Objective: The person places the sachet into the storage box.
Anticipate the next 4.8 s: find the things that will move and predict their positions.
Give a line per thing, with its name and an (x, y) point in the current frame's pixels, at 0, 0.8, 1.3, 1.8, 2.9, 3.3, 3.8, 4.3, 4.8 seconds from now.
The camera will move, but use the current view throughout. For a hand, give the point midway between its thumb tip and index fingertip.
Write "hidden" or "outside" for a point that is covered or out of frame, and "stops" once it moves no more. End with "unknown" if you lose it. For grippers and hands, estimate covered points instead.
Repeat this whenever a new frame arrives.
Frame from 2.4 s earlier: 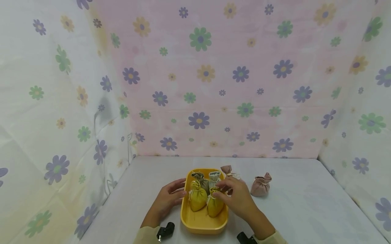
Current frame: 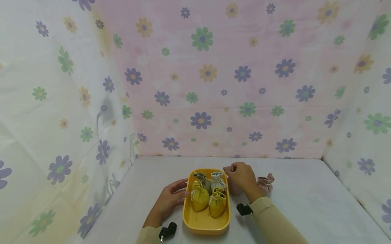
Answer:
pink sachet with white flower: (233, 183) (234, 185) (235, 186) (235, 186) (236, 182) (235, 181) (233, 182) (224, 188) (214, 197)
right hand: (224, 169) (227, 169) (230, 170) (229, 171) (232, 167) (232, 166) (230, 166) (221, 172) (208, 181)

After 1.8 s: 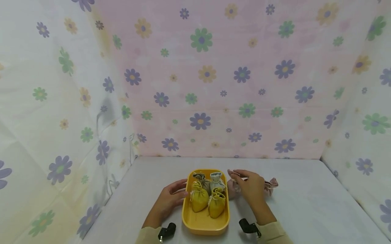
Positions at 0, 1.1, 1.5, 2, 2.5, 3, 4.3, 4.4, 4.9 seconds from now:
pink sachet with white flower: (234, 186) (236, 182) (235, 181) (233, 182) (223, 188) (213, 197) (197, 212) stops
right hand: (228, 172) (231, 168) (231, 167) (229, 167) (220, 173) (208, 182) (191, 201) stops

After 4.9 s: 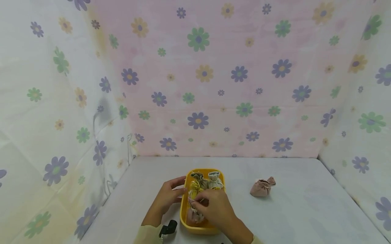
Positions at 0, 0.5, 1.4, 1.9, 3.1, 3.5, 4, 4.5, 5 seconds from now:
right hand: (188, 203) (194, 200) (235, 180) (255, 173) (261, 180) (262, 179) (262, 176) (260, 174) (257, 173)

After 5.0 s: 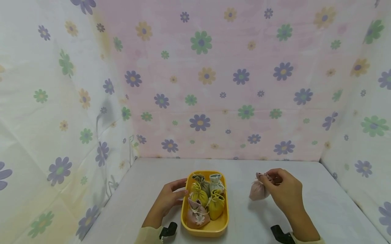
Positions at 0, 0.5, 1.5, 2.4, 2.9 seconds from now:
pink drawstring sachet: (258, 189) (253, 190) (235, 204) (215, 216) (216, 217)
right hand: (258, 175) (254, 176) (234, 188) (215, 200) (216, 202)

